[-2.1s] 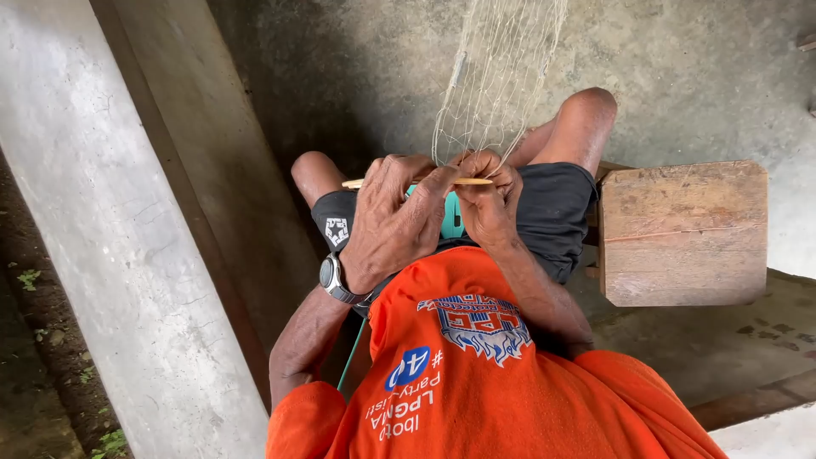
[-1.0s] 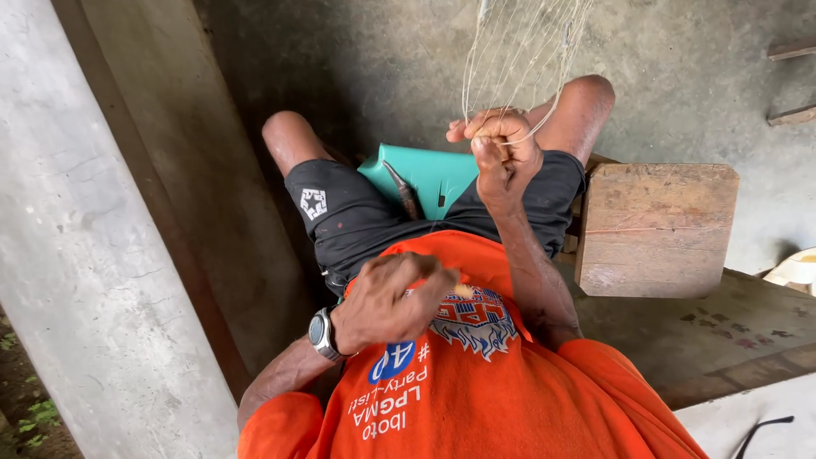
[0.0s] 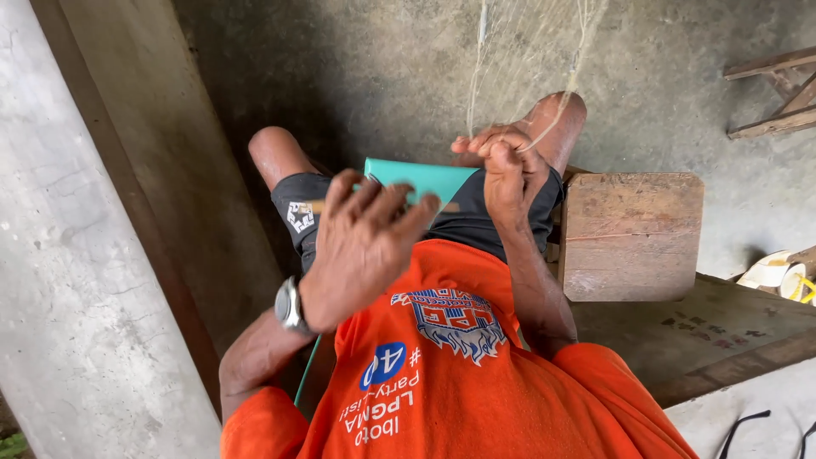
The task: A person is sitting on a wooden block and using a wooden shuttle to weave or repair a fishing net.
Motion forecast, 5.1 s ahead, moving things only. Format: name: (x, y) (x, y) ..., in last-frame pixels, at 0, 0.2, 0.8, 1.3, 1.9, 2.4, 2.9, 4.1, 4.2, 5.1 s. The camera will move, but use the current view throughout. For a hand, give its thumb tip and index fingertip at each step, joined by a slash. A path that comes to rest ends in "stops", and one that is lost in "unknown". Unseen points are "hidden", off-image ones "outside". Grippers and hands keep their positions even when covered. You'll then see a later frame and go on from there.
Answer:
wooden netting shuttle: (383, 207) (399, 156) (461, 191) (444, 306) (369, 185) (392, 160) (454, 200) (365, 162) (365, 157) (370, 147)
white fishing net: (529, 66) (513, 74) (501, 15) outside outside (504, 61) (487, 59) (453, 46) (457, 45) (462, 54)
left hand: (422, 201)/(431, 200) (402, 156)/(442, 149) (475, 233)/(479, 198) (440, 310)/(446, 300) (395, 183)/(410, 172) (407, 163)/(435, 159) (461, 233)/(477, 229) (381, 136)/(384, 140) (382, 131)/(383, 136) (402, 151)/(410, 156)
right hand: (500, 144)/(482, 153) (488, 159)/(477, 163) (472, 155)/(451, 141) (496, 140)/(482, 141) (475, 146)/(472, 148) (483, 163)/(464, 172) (454, 166)/(438, 179) (455, 152)/(449, 153) (454, 154)/(448, 154) (439, 174)/(421, 173)

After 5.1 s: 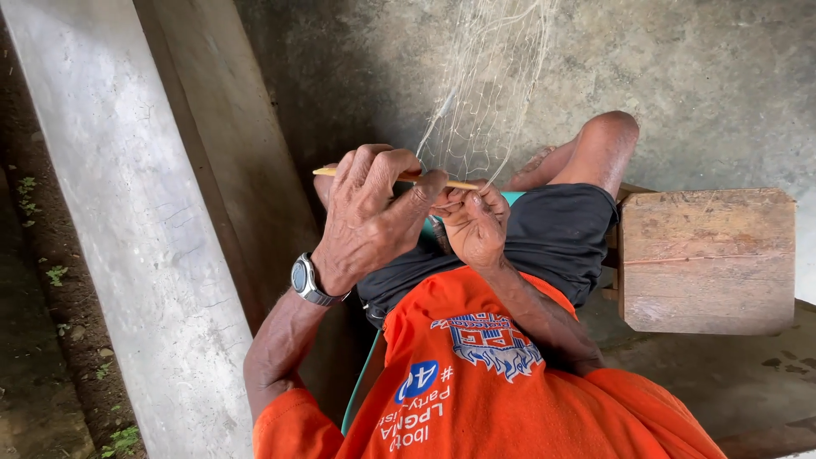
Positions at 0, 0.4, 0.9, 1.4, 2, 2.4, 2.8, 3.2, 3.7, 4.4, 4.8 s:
wooden netting shuttle: (398, 177) (380, 171) (448, 192) (493, 345) (445, 202) (429, 194) (451, 221) (395, 323) (415, 306) (471, 328) (543, 324)
white fishing net: (491, 89) (485, 91) (488, 63) (511, 69) (527, 82) (525, 86) (507, 87) (516, 102) (513, 105) (533, 82) (540, 82)
left hand: (425, 179)/(433, 184) (413, 171)/(422, 182) (461, 216)/(478, 202) (499, 368)/(523, 355) (448, 199)/(460, 186) (446, 195)/(471, 187) (463, 222)/(472, 223) (379, 359)/(390, 344) (418, 309)/(431, 302) (471, 330)/(487, 326) (548, 335)/(567, 319)
right hand: (474, 198)/(458, 199) (471, 202)/(453, 203) (468, 194)/(454, 183) (496, 167)/(488, 156) (522, 176)/(507, 168) (517, 177)/(503, 170) (491, 184)/(482, 181) (494, 182)/(487, 183) (497, 175)/(492, 178) (530, 162)/(522, 154) (528, 187)/(527, 162)

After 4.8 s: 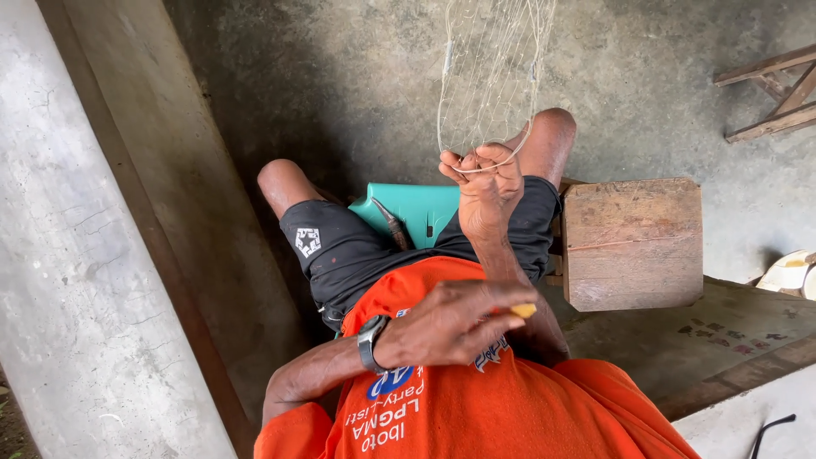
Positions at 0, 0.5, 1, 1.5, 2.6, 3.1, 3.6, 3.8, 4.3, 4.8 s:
wooden netting shuttle: (510, 309) (472, 267) (445, 191) (416, 171) (460, 213) (467, 306) (354, 263) (360, 221) (376, 237) (406, 197)
white fishing net: (493, 74) (502, 83) (510, 82) (498, 89) (483, 92) (508, 89) (501, 88) (494, 90) (493, 85) (487, 100)
left hand: (515, 319)/(533, 302) (470, 277)/(488, 270) (438, 196)/(459, 174) (440, 168)/(456, 165) (455, 291)/(469, 270) (446, 363)/(465, 364) (335, 290)/(363, 287) (350, 228)/(379, 194) (352, 234)/(372, 214) (418, 192)/(441, 173)
right hand: (485, 177)/(482, 154) (505, 160)/(489, 157) (516, 170)/(498, 168) (503, 175)/(488, 176) (474, 207)/(477, 196) (492, 193)/(502, 182) (481, 200)/(498, 186) (476, 190)/(491, 173) (471, 164)/(474, 155) (499, 181)/(490, 174)

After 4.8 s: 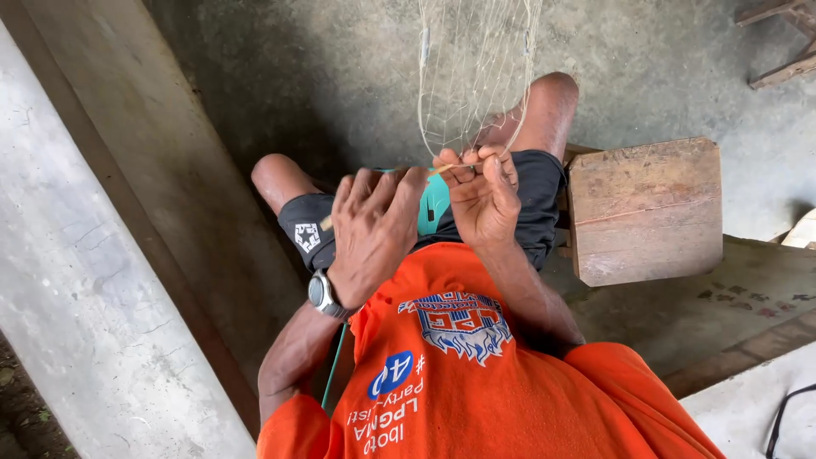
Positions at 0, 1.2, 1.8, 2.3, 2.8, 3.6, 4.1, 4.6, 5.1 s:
wooden netting shuttle: (389, 195) (535, 266) (590, 262) (372, 145) (402, 151) (457, 201) (489, 302) (466, 348) (458, 366)
white fishing net: (476, 74) (491, 67) (508, 62) (493, 76) (477, 81) (474, 81) (500, 93) (502, 101) (501, 102)
left hand: (401, 189)/(424, 165) (539, 287)/(560, 283) (630, 277)/(647, 270) (419, 144)/(429, 154) (436, 152)/(453, 156) (490, 233)/(509, 220) (498, 341)/(520, 342) (476, 391)/(496, 399) (475, 397)/(473, 401)
right hand: (494, 162)/(484, 155) (497, 171)/(503, 156) (531, 115)/(531, 112) (499, 170)/(488, 171) (486, 178)/(478, 174) (471, 180)/(463, 179) (505, 177)/(494, 173) (472, 193)/(485, 182) (474, 190)/(480, 185)

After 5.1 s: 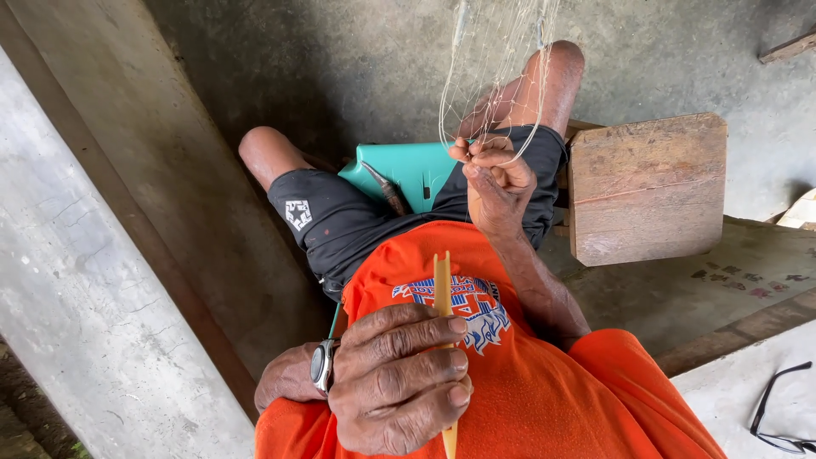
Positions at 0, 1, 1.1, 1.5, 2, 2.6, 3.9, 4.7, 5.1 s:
wooden netting shuttle: (446, 357) (454, 204) (474, 172) (495, 158) (486, 162) (494, 162) (481, 227) (353, 162) (350, 161)
white fishing net: (500, 74) (582, 54) (589, 53) (589, 51) (579, 55) (579, 60) (539, 72) (427, 6) (433, 12)
left hand: (464, 390)/(462, 394) (500, 206)/(517, 201) (510, 183)/(537, 172) (527, 164)/(547, 158) (514, 164)/(539, 161) (521, 169)/(541, 170) (491, 229)/(498, 224) (363, 116)/(371, 122) (358, 111)/(368, 114)
right hand: (469, 169)/(475, 164) (583, 164)/(564, 169) (592, 169)/(571, 171) (603, 178)/(571, 175) (589, 188)/(559, 184) (593, 185)/(562, 183) (569, 160)/(538, 145) (479, 111)/(461, 89) (463, 124)/(454, 94)

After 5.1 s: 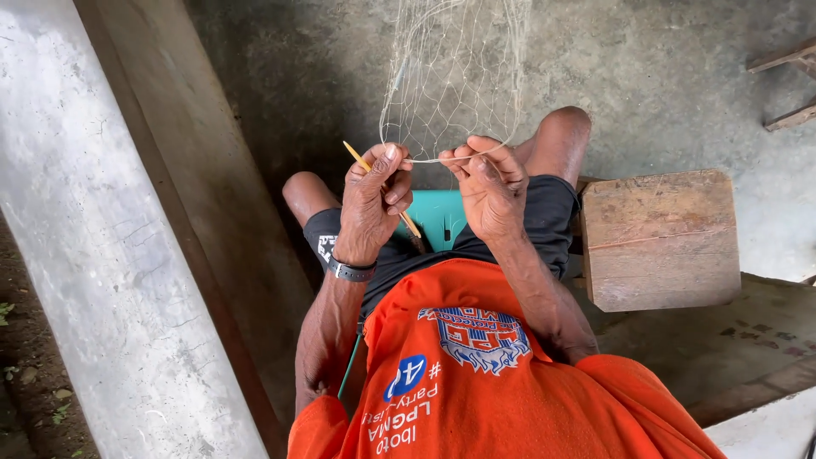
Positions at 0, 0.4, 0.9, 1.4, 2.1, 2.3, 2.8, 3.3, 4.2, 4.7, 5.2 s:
wooden netting shuttle: (383, 190) (380, 186) (375, 185) (372, 190) (361, 191) (359, 193) (369, 196) (361, 204) (356, 204) (345, 211) (345, 210)
white fishing net: (456, 77) (456, 79) (446, 83) (437, 88) (427, 98) (433, 100) (431, 100) (414, 90) (413, 88) (428, 83) (427, 95)
left hand: (393, 150)/(400, 153) (392, 146)/(398, 151) (384, 148)/(390, 151) (381, 149)/(387, 155) (369, 151)/(377, 153) (368, 155)/(377, 157) (394, 174)/(384, 164) (368, 176)/(360, 170) (363, 166)/(351, 165) (352, 175)/(339, 175) (350, 173)/(340, 172)
right hand: (480, 165)/(473, 140) (475, 168)/(466, 147) (445, 179)/(445, 156) (440, 177)/(436, 158) (436, 172)/(437, 157) (442, 171)/(441, 159) (438, 176)/(440, 163) (451, 157)/(434, 125) (460, 161)/(447, 155) (476, 170)/(457, 136) (471, 185)/(456, 163)

